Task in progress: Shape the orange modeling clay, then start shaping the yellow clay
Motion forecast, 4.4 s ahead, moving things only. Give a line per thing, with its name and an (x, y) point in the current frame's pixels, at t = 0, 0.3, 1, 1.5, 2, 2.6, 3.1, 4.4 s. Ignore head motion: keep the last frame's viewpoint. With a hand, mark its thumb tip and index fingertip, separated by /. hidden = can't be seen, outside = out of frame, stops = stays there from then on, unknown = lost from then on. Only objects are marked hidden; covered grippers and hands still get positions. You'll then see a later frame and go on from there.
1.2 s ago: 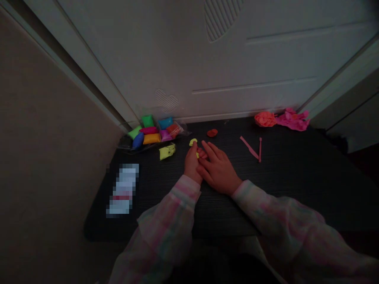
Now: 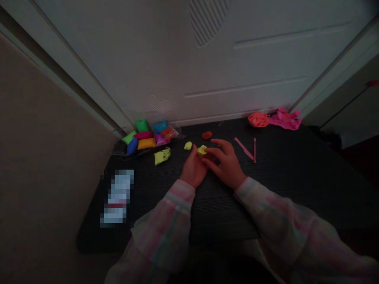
larger piece of yellow modeling clay: (202, 150) (208, 153) (209, 156) (209, 156) (207, 155) (208, 153) (208, 153) (209, 162)
left hand: (197, 145)/(207, 148) (203, 152)/(206, 152) (205, 159)/(205, 154) (206, 159)/(205, 154) (203, 157)/(205, 151) (209, 161)/(206, 151) (207, 160)/(204, 151) (206, 161)/(208, 154)
right hand: (206, 160)/(205, 152) (208, 159)/(207, 156) (207, 162)/(208, 161) (207, 163)/(208, 160) (209, 161)/(208, 157) (209, 157)/(208, 155) (215, 149)/(210, 155) (212, 158)/(209, 159)

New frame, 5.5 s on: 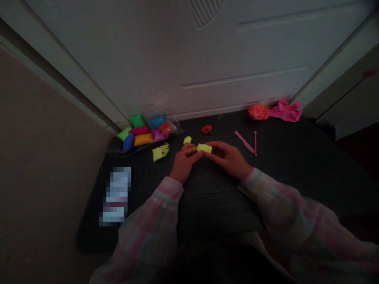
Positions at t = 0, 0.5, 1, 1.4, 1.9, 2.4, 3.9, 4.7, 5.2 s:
left hand: (204, 153)/(204, 153) (204, 154)/(203, 157) (204, 155)/(202, 155) (205, 155)/(201, 158) (205, 155)/(200, 160) (207, 157)/(203, 156) stops
right hand: (207, 157)/(204, 145) (209, 154)/(205, 146) (209, 152)/(206, 147) (208, 152)/(205, 148) (207, 151)/(206, 149) (209, 148)/(208, 150) (206, 155)/(204, 147) (210, 148)/(208, 149) (207, 153)/(205, 148)

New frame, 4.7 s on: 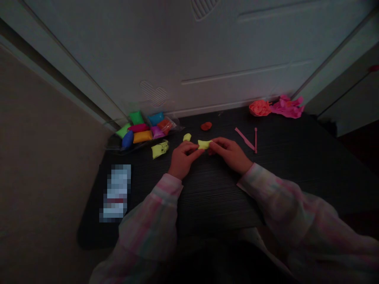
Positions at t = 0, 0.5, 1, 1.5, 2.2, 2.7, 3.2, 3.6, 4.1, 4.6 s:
left hand: (204, 151)/(201, 150) (205, 153)/(201, 153) (205, 153)/(201, 154) (205, 153)/(200, 157) (204, 150)/(198, 156) (204, 151)/(197, 157) (204, 150)/(202, 156) (202, 149)/(202, 151) (205, 152)/(203, 150) (205, 152)/(201, 154)
right hand: (209, 145)/(207, 146) (206, 150)/(204, 145) (207, 149)/(205, 145) (207, 148)/(206, 146) (206, 153)/(205, 144) (205, 153)/(203, 146) (206, 154)/(204, 147) (206, 153)/(204, 147) (208, 148)/(206, 149) (208, 147)/(209, 154)

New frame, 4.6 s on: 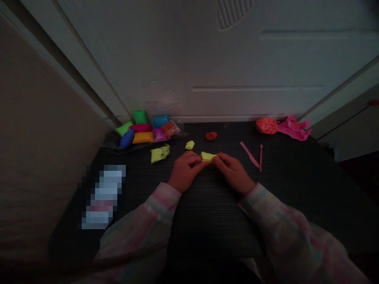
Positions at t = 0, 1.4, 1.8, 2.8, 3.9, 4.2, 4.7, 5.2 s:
larger piece of yellow modeling clay: (208, 157) (208, 154) (203, 163) (200, 168) (197, 168) (198, 168) stops
left hand: (208, 164)/(204, 165) (210, 165)/(210, 162) (208, 173)/(211, 153) (203, 169)/(202, 173) (208, 163)/(199, 170) (209, 165)/(200, 170) (207, 171)/(202, 173) (206, 171)/(201, 173)
right hand: (213, 159)/(212, 167) (210, 163)/(210, 158) (207, 172)/(204, 165) (203, 180)/(197, 173) (206, 181)/(199, 174) (206, 181)/(204, 177) (206, 179)/(201, 175) (206, 180)/(201, 175)

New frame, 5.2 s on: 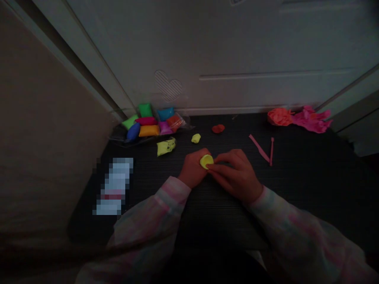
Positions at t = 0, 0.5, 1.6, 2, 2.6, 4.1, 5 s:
larger piece of yellow modeling clay: (207, 162) (208, 165) (210, 167) (212, 169) (209, 160) stops
left hand: (213, 163)/(208, 165) (213, 160)/(209, 167) (216, 162)/(213, 166) (219, 170)/(217, 171) (213, 162)/(210, 165) (211, 160)/(210, 164) (210, 161)/(209, 163)
right hand: (213, 172)/(208, 167) (213, 165)/(214, 163) (215, 165)/(212, 160) (214, 168)/(210, 163) stops

